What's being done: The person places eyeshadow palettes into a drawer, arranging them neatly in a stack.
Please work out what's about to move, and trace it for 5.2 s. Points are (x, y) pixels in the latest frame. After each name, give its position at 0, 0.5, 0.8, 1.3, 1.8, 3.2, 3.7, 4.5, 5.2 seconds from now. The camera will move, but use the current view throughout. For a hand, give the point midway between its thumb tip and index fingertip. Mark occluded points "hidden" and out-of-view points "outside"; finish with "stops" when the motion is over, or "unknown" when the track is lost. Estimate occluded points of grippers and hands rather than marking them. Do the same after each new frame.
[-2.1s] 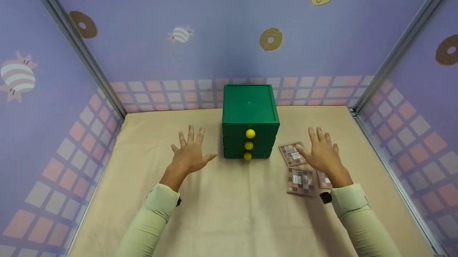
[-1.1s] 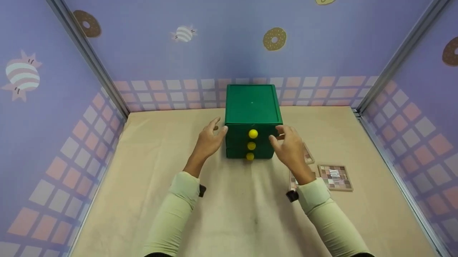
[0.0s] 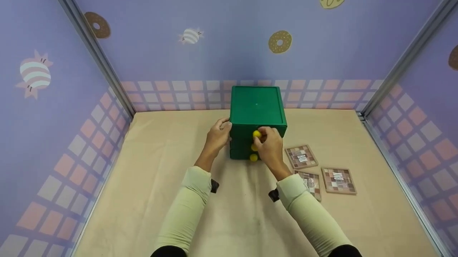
green drawer with yellow knob: (258, 132) (258, 138) (259, 147) (261, 163) stops
square eyeshadow palette: (308, 185) (308, 185) (308, 185) (308, 185) (308, 185) (306, 185) (307, 186) (310, 160) (279, 139)
right hand: (254, 131) (255, 140) (256, 150) (258, 171) (257, 172) (306, 187) (307, 186) (311, 164) (282, 145)

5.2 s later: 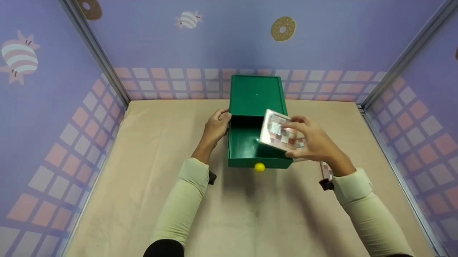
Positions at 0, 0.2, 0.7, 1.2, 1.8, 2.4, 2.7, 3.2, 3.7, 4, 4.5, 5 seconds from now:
square eyeshadow palette: (278, 131) (269, 134) (261, 140) (259, 145) stops
square eyeshadow palette: (302, 149) (302, 149) (302, 149) (302, 149) (302, 149) (302, 149) (301, 149) (301, 149) (301, 149) (302, 146) (307, 132) (307, 116)
right hand: (282, 138) (271, 140) (262, 143) (262, 139) (294, 111) (300, 133) (296, 144) (295, 149) (294, 148) (296, 144) (303, 131) (304, 119)

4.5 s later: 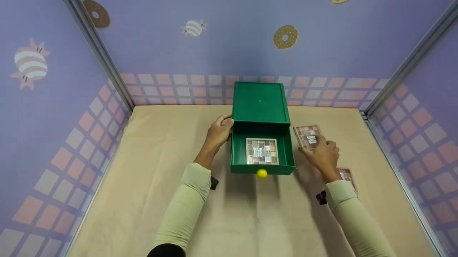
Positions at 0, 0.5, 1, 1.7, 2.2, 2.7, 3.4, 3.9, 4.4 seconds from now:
square eyeshadow palette: (310, 138) (310, 122) (282, 128) (265, 145) (264, 147) (264, 151) stops
right hand: (306, 138) (306, 125) (284, 134) (269, 147) (266, 147) (280, 129) (320, 148) (331, 167) (330, 181)

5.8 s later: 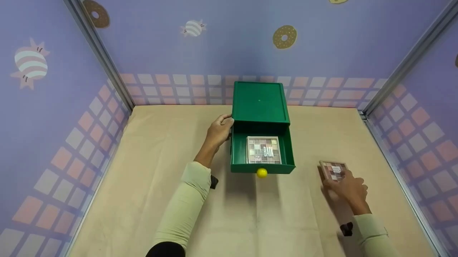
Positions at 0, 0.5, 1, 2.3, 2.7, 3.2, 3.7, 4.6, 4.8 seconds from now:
green drawer with yellow knob: (262, 165) (262, 165) (262, 165) (262, 165) (262, 165) (262, 165) (262, 165) (263, 160) (262, 153)
square eyeshadow palette: (335, 173) (327, 153) (303, 135) (265, 149) (266, 149) (266, 150) (266, 150) (265, 145) (266, 138)
right hand: (330, 174) (324, 154) (303, 141) (269, 145) (268, 146) (259, 164) (256, 171) (257, 165) (257, 158)

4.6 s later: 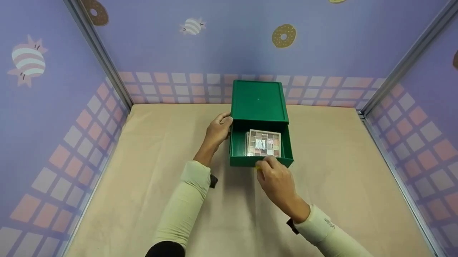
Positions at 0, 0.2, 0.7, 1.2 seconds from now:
green drawer with yellow knob: (261, 158) (261, 151) (260, 141) (259, 130)
square eyeshadow palette: (264, 143) (265, 137) (263, 128) hidden
right hand: (255, 164) (256, 156) (255, 144) (254, 129)

